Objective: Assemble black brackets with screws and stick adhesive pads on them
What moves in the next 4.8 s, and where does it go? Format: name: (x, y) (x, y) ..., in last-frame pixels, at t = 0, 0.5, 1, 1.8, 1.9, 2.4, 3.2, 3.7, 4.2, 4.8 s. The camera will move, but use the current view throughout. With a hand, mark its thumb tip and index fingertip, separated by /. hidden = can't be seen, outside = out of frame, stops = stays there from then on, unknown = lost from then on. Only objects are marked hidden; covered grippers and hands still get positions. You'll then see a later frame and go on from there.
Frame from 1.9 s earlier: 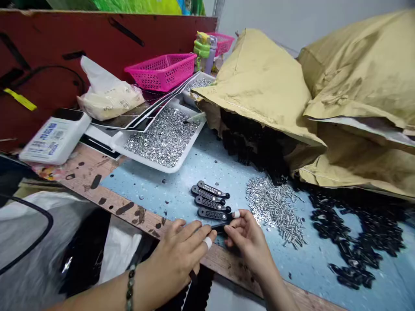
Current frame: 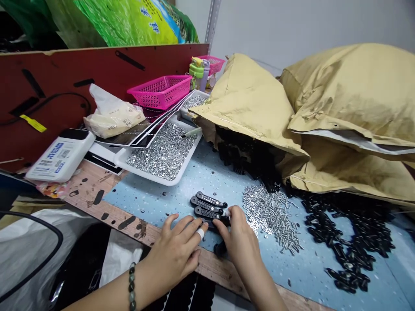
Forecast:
black bracket: (208, 213) (208, 213) (208, 213) (208, 213) (208, 213) (208, 213) (208, 222) stops
black bracket: (206, 206) (206, 206) (206, 206) (206, 206) (206, 206) (206, 206) (206, 206) (206, 206) (204, 213) (204, 215)
strip of black adhesive pads: (204, 295) (204, 295) outside (202, 304) (202, 295) (180, 278) (180, 278) (180, 278) hidden hidden
left hand: (196, 243)/(212, 226) outside/(206, 286) outside (232, 292)/(240, 273) (219, 281)/(230, 259) (201, 209)/(213, 200) (190, 236)/(204, 224) (183, 222)/(199, 205) (175, 231)/(197, 218) (189, 226)/(203, 215)

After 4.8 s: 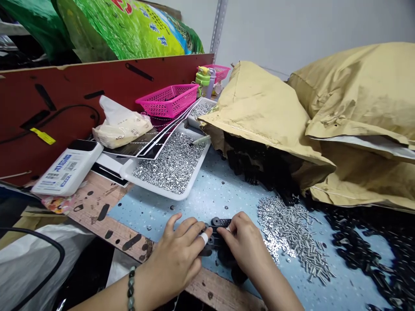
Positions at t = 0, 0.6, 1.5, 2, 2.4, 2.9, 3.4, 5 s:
black bracket: (225, 243) (225, 243) (225, 243) (225, 243) (225, 243) (225, 243) (225, 254) hidden
black bracket: (217, 233) (221, 233) (229, 233) (229, 233) (229, 233) (229, 233) (228, 244) hidden
black bracket: (221, 222) (221, 222) (228, 224) (227, 231) (231, 230) (236, 229) (232, 230) hidden
left hand: (200, 248)/(216, 234) (209, 239)/(228, 225) (215, 246)/(226, 225) (207, 259)/(220, 241) (172, 216)/(181, 193) (211, 271)/(218, 221) (222, 256)/(233, 219) unknown
right hand: (222, 226)/(231, 236) (223, 239)/(225, 247) (233, 216)/(240, 224) (222, 238)/(224, 219) (202, 192)/(206, 189) (276, 261)/(275, 236) (230, 257)/(238, 233) (246, 171)/(253, 158)

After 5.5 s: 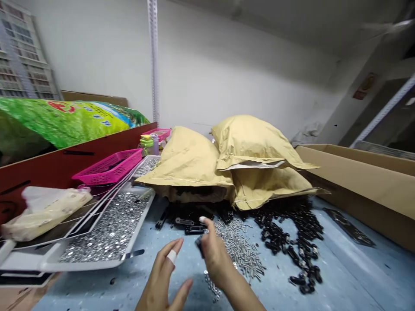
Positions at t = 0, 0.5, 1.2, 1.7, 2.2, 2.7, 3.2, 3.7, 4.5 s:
black bracket: (201, 246) (179, 295) (188, 308) (182, 289) (194, 279) (200, 304) outside (190, 308) (190, 308)
black bracket: hidden hidden hidden hidden hidden hidden hidden (192, 252) (204, 247)
left hand: (184, 274)/(185, 243) (176, 309)/(186, 276) (196, 310)/(194, 310) (191, 291)/(188, 298) (198, 281)/(204, 278) (201, 300)/(209, 303) (193, 306)/(205, 309) (201, 254)/(204, 253) (212, 253)/(214, 249)
right hand: (198, 237)/(197, 221) (261, 230)/(263, 231) (203, 303)/(197, 301) (221, 304)/(218, 305) (216, 304)/(211, 305) outside/(208, 310) (211, 253)/(208, 243) (208, 250)/(195, 243) (214, 246)/(213, 239)

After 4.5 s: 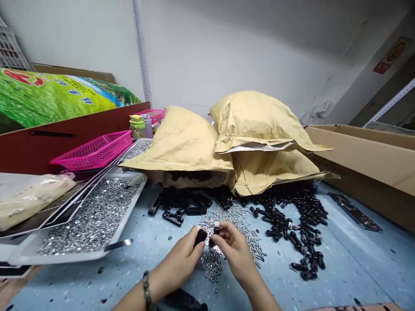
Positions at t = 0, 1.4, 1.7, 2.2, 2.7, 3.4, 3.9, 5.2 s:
black bracket: (200, 237) (199, 253) (199, 251) (196, 255) (196, 261) (181, 282) stops
black bracket: hidden hidden hidden hidden hidden (196, 210) (193, 221) (187, 240)
left hand: (208, 243)/(210, 239) (196, 250)/(205, 250) (196, 245)/(204, 246) (193, 249)/(200, 252) (192, 252)/(199, 256) (188, 236)/(192, 227) (199, 222)/(199, 226) (189, 243)/(194, 242)
right hand: (211, 236)/(209, 229) (210, 259)/(204, 257) (208, 257)/(203, 255) (205, 261)/(200, 260) (204, 266)/(201, 267) (198, 217)/(194, 216) (252, 206)/(252, 210) (202, 251)/(203, 240)

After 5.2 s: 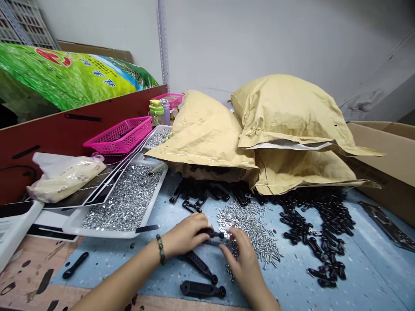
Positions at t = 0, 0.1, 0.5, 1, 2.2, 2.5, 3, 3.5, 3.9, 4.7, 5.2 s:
black bracket: (209, 233) (207, 242) (202, 240) (202, 239) hidden hidden (204, 271) stops
black bracket: hidden hidden hidden hidden (218, 195) (223, 207) (222, 225) (219, 238) (206, 223) (213, 242) (202, 254)
left hand: (209, 234)/(213, 235) (208, 241)/(214, 243) (204, 235)/(210, 238) (204, 233)/(210, 237) (222, 198)/(222, 196) (230, 210)/(227, 214) (225, 231)/(224, 233) (228, 243)/(221, 246) (211, 225)/(209, 228) (210, 240)/(218, 242) (197, 223)/(206, 210)
right hand: (221, 244)/(221, 233) (221, 251)/(214, 246) (215, 246)/(207, 245) (214, 246)/(208, 245) (267, 200)/(263, 199) (263, 200)/(261, 195) (232, 223)/(233, 219) (230, 238)/(231, 233) (222, 240)/(222, 239) (224, 250)/(220, 252) (209, 209)/(205, 201)

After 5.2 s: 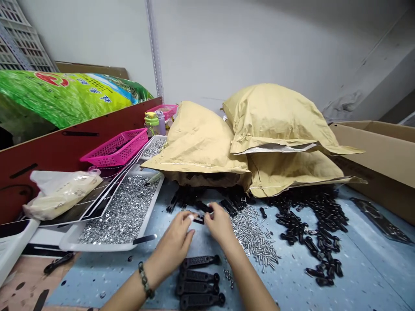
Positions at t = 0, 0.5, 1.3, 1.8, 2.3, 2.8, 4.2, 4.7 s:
black bracket: (198, 219) (209, 220) (200, 226) (201, 225) (206, 234) (209, 241) (198, 251) (198, 251)
left hand: (194, 230)/(202, 217) (212, 222)/(216, 219) (207, 227)/(203, 234) (203, 226)/(206, 223) (209, 234)/(214, 232) (209, 233)/(215, 236) (253, 217)/(254, 218) (212, 216)/(214, 217)
right hand: (206, 215)/(202, 208) (257, 209)/(255, 209) (224, 238)/(222, 241) (219, 241)/(219, 243) (226, 238)/(223, 233) (221, 244)/(216, 244) (258, 240)/(255, 234) (213, 250)/(209, 257)

